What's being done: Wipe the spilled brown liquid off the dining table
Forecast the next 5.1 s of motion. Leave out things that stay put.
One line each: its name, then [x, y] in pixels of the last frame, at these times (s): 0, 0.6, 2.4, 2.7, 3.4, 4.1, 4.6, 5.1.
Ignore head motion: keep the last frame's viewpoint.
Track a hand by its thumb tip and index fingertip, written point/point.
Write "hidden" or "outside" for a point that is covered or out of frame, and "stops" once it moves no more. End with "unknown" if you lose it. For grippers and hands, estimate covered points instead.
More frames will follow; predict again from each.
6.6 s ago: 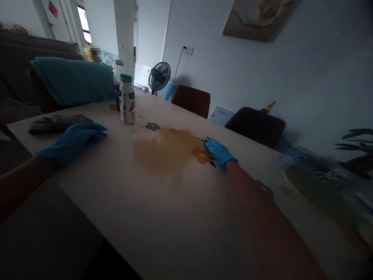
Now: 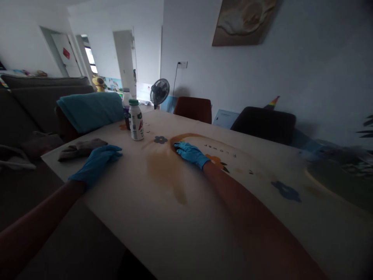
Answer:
small black wiping cloth: hidden [189, 190] [235, 155] [251, 168] [213, 146] [179, 144] [186, 152] [164, 135]

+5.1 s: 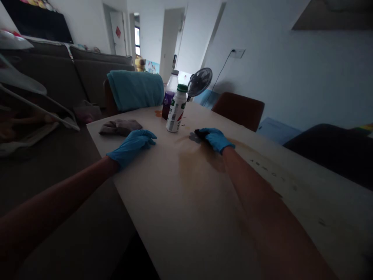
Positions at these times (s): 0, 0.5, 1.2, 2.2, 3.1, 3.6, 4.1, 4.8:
small black wiping cloth: [200, 134] [211, 173] [227, 207] [181, 146] [247, 202] [254, 173] [257, 157] [216, 137]
right hand: [198, 136]/[195, 134] [221, 177]/[210, 172] [244, 210]/[228, 200] [182, 149]/[176, 146] [258, 206]/[247, 202] unknown

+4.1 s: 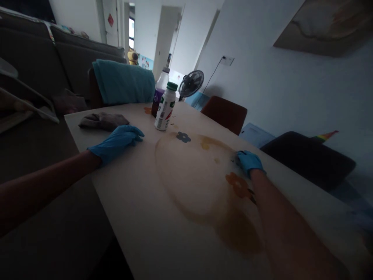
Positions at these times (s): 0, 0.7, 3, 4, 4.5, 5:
small black wiping cloth: [238, 157] [203, 137] [244, 194] [273, 207] [287, 238] outside
left hand: [136, 137]/[142, 136] [137, 136]/[142, 137] [244, 193]/[243, 190] [276, 207]/[266, 200] unknown
right hand: [238, 153]/[236, 155] [205, 139]/[200, 134] unknown

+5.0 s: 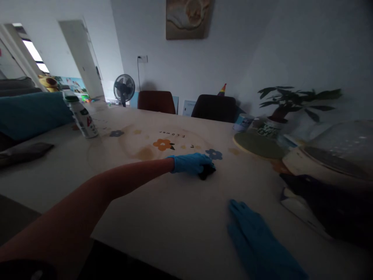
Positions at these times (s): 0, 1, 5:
small black wiping cloth: [206, 170] [147, 141] [104, 157]
left hand: [199, 169]/[213, 169] [151, 143]/[144, 148] [106, 152]/[104, 157]

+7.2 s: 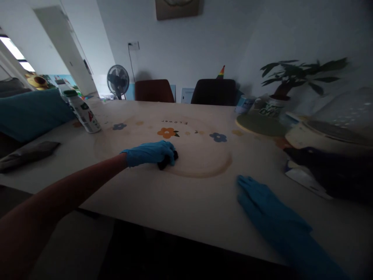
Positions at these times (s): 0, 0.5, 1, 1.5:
small black wiping cloth: [167, 159] [183, 174] [221, 175] [232, 158]
left hand: [161, 158]/[172, 164] [178, 169]/[189, 169] [218, 170]/[228, 168] [232, 155]/[227, 154]

